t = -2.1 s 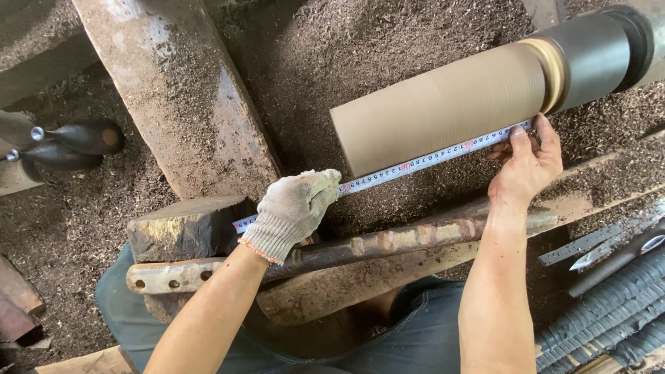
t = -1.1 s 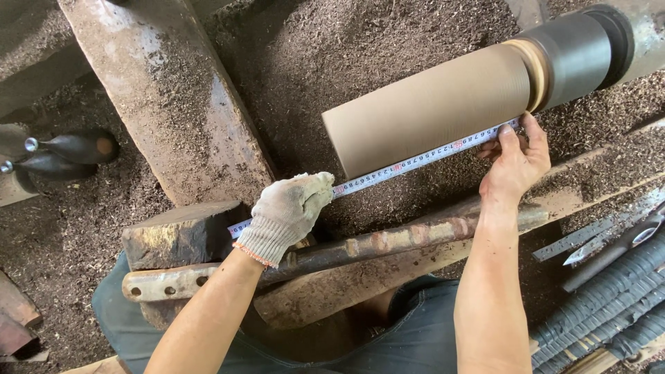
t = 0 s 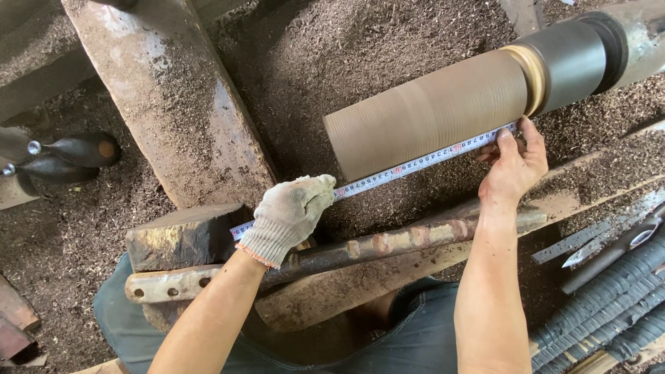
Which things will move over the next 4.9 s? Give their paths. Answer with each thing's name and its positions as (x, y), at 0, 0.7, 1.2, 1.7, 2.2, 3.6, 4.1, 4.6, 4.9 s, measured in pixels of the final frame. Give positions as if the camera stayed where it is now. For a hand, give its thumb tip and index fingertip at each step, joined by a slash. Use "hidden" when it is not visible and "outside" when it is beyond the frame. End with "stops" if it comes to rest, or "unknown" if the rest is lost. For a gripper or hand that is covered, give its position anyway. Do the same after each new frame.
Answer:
measuring tape strip: (376, 180) (376, 180) (376, 180) (393, 198) outside hidden hidden (507, 39) outside
large dark wooden vase: hidden hidden hidden outside outside outside outside (135, 67) (119, 84)
left hand: (330, 194)/(333, 185) (330, 194)/(334, 186) (330, 196)/(333, 185) (339, 206)/(333, 187) (346, 285)/(345, 263) (224, 104)/(202, 76) outside (126, 133)/(109, 112) (95, 149)/(76, 133)
right hand: (506, 127)/(520, 112) (506, 127)/(519, 113) (506, 129)/(517, 115) (547, 173)/(558, 155) outside unknown

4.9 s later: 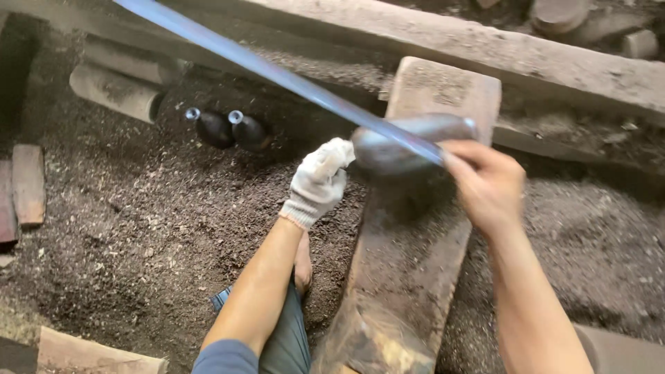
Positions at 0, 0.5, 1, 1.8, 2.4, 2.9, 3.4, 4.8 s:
measuring tape strip: (281, 77) (202, 167) (226, 206) (226, 190) (225, 189) (228, 194) (286, 184) (328, 168)
large dark wooden vase: (410, 146) (400, 149) (406, 178) (409, 179) (409, 180) (402, 174) (406, 160) (401, 145)
left hand: (339, 170)/(346, 154) (270, 168)/(279, 170) (286, 198)/(289, 187) (289, 190)/(293, 182) (288, 192)/(291, 185) (291, 203)/(294, 195) (315, 185)/(319, 191) (315, 159)/(321, 149)
right hand: (445, 159)/(442, 150) (331, 160)/(339, 133) (358, 193)/(366, 171) (358, 201)/(367, 179) (357, 201)/(366, 178) (377, 197)/(388, 174) (440, 208)/(447, 199) (467, 169)/(467, 160)

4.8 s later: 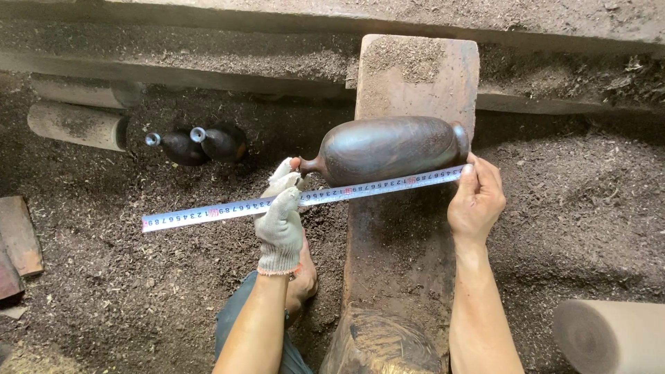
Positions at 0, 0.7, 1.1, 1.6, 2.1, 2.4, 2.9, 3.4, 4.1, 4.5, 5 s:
measuring tape strip: (306, 198) (308, 199) (309, 198) (296, 188) outside outside outside (534, 310) (566, 352) (567, 346) (564, 352)
large dark wooden vase: (387, 151) (390, 150) (391, 149) (383, 148) (453, 100) (546, 106) (608, 159) stops
left hand: (289, 193)/(293, 179) (297, 195)/(300, 180) (295, 194)/(304, 181) (305, 171)/(309, 152) (519, 5)/(503, 27) (617, 6)/(581, 38) outside outside outside/(562, 354) outside/(569, 356) outside/(584, 371)
right hand: (469, 167)/(467, 155) (472, 168)/(470, 153) (474, 167)/(471, 152) (471, 165)/(466, 147) (464, 136)/(462, 120) (485, 353)/(473, 315) outside outside outside outside outside

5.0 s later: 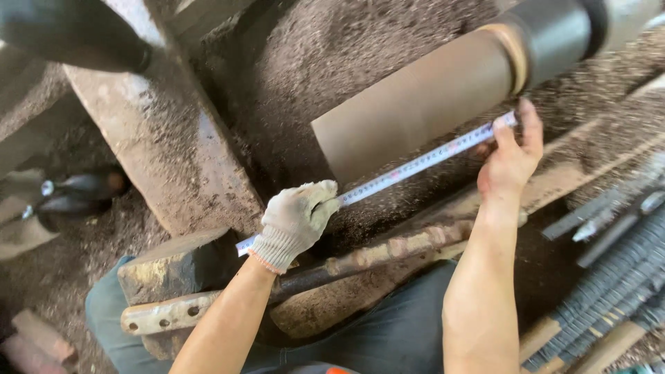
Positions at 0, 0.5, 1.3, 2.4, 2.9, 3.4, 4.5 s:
measuring tape strip: (379, 183) outside outside stops
long tool rest bar with holes: (327, 271) (323, 267) (287, 266) (307, 276) (311, 273) (325, 284) (346, 283)
turning chisel with black-wrapped handle: outside outside (647, 355) outside outside outside outside
left hand: (338, 201)/(335, 189) (332, 295)/(341, 237) (288, 289)/(307, 248) (349, 267)/(356, 255) (382, 263)/(424, 253) (404, 280)/(400, 264) (411, 278)/(410, 259)
right hand: (506, 122)/(522, 103) outside (547, 326)/(583, 340) outside/(468, 355) outside outside outside

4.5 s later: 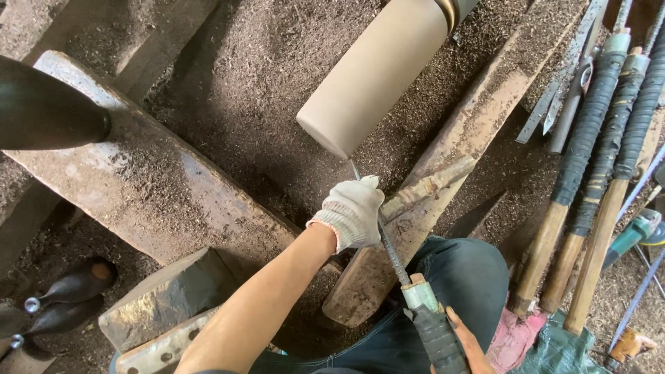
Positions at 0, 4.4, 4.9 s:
long tool rest bar with holes: (317, 260) (321, 247) (318, 247)
turning chisel with black-wrapped handle: (431, 324) (410, 333) (410, 330)
left hand: (372, 231)/(366, 214) (357, 224)/(358, 214) (352, 224)/(352, 216)

